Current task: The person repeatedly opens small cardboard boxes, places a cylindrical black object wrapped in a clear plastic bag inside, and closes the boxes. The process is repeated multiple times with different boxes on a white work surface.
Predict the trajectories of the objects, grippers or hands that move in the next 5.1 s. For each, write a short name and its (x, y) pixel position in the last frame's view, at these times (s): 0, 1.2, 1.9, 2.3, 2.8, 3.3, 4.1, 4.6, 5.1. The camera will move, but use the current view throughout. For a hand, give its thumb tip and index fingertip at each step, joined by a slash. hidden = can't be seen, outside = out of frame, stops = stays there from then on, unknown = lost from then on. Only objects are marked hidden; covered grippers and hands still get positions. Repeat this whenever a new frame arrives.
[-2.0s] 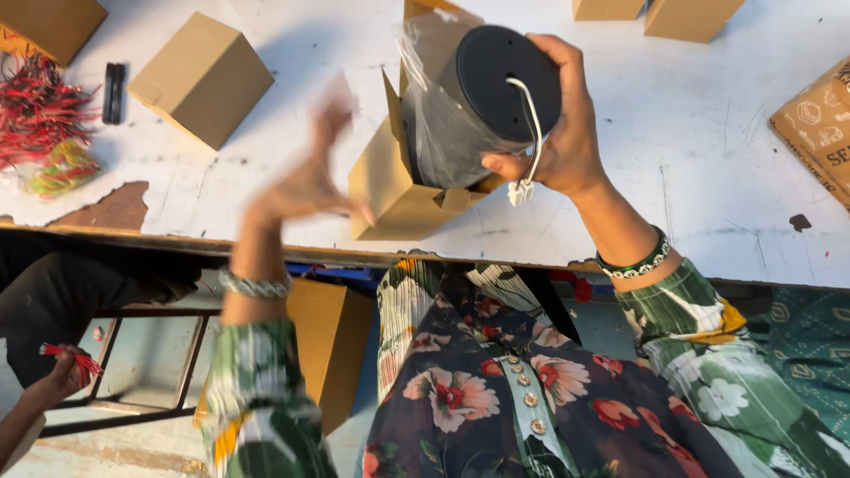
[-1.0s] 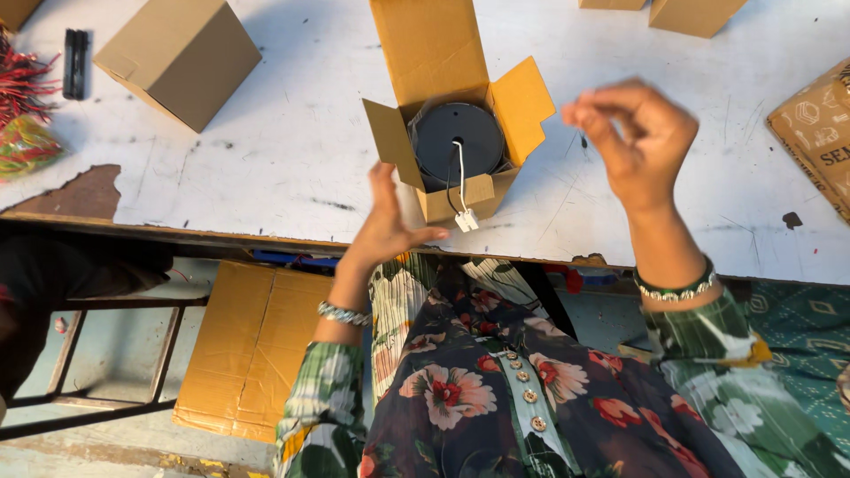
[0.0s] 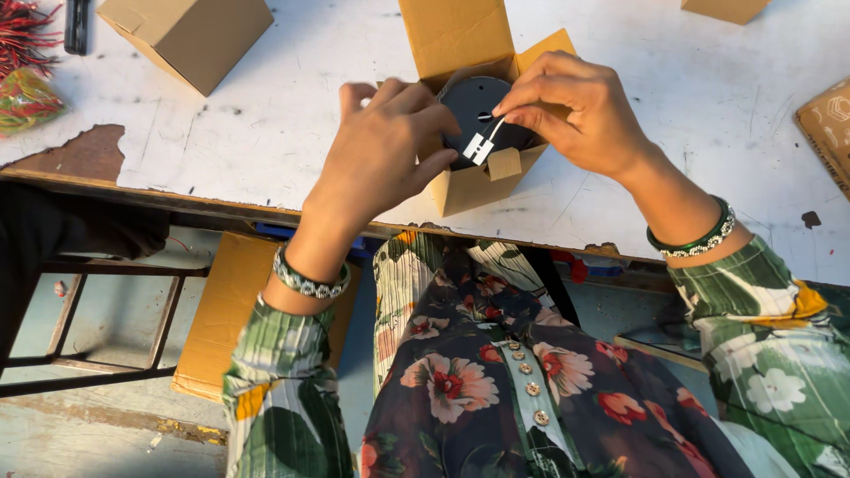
small brown cardboard box: (475, 143) (475, 143) (475, 143) (487, 131) (508, 123) (498, 125) (498, 127) (495, 127) (491, 121)
left hand: (455, 156)/(451, 134) (474, 133)/(463, 129) (350, 94)/(344, 83) (461, 110)/(444, 81) (487, 172)/(472, 135) (470, 184)/(478, 164) (486, 186)/(481, 170) (487, 188)/(482, 172) (477, 183)/(473, 170)
right hand: (504, 121)/(501, 108) (498, 170)/(493, 146) (621, 110)/(611, 90) (523, 97)/(516, 75) (515, 191)/(533, 158) (506, 200)/(525, 199) (501, 201)/(507, 163) (505, 203)/(508, 175) (494, 181)/(496, 129)

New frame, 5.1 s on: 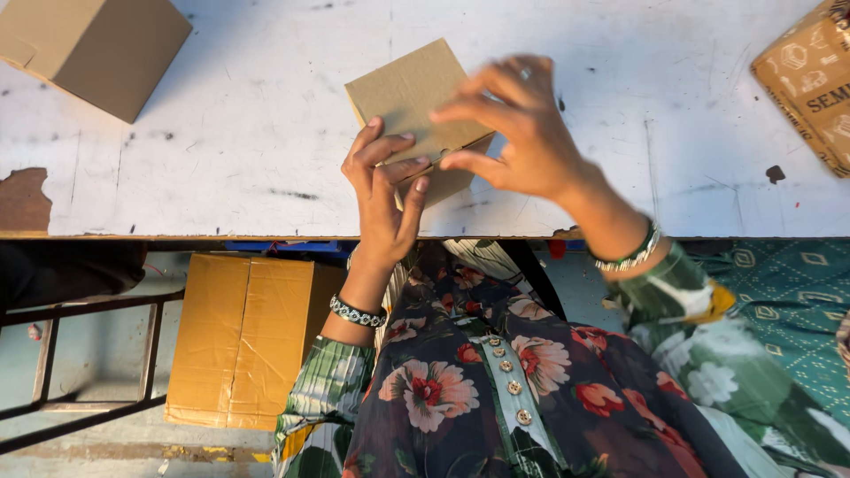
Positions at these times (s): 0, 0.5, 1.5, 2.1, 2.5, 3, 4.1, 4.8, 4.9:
small brown cardboard box: (418, 117) (457, 102) outside outside hidden hidden hidden hidden hidden
small brown cardboard box: (96, 48) (96, 48) (96, 48) (96, 48) (96, 48) (96, 48) (227, 64) (452, 199) (426, 179)
crumpled white paper: (506, 96) (506, 96) (506, 96) (506, 96) (481, 151) (460, 88) outside stops
left hand: (428, 174)/(422, 162) (283, 189)/(285, 174) (385, 189)/(380, 182) (395, 193)/(391, 188) (403, 183)/(399, 179) (410, 186)/(405, 180) (272, 108)/(197, 20) (478, 220)/(431, 154) (469, 222)/(424, 153)
right hand: (445, 171)/(436, 118) (466, 146)/(487, 0) outside outside (477, 159)/(476, 145) (467, 70)/(456, 62) (495, 198)/(498, 167) (484, 223)/(457, 127) (471, 218)/(472, 125)

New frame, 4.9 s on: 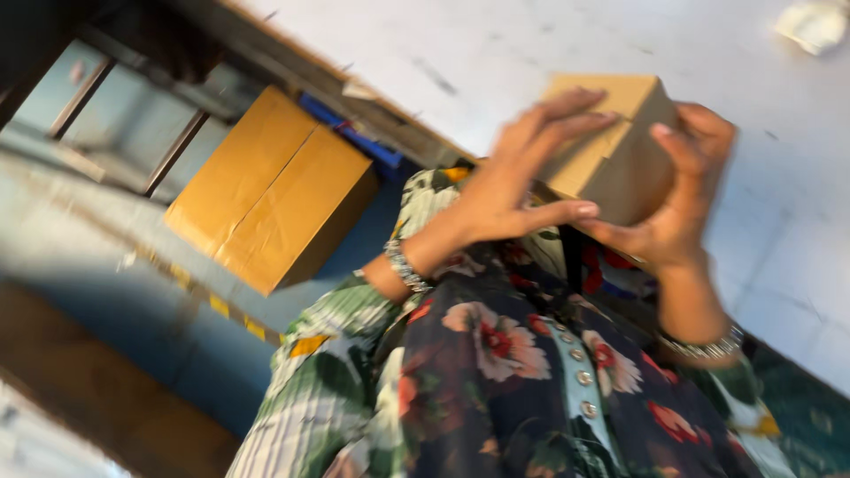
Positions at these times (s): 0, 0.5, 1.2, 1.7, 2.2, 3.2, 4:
small brown cardboard box: (611, 149) (652, 139) (661, 112) (667, 105) (651, 109) (624, 105) (657, 104)
left hand: (587, 215)/(596, 126) (644, 223)/(672, 130) (639, 156)/(653, 110) (646, 154)/(660, 108) (654, 147)/(671, 101) (664, 58)/outside (599, 156)/(670, 88)
right hand: (578, 213)/(656, 128) (578, 227)/(686, 168) outside (734, 415)/outside (592, 191)/(675, 148) (547, 167)/(647, 146) (675, 135)/(759, 63)

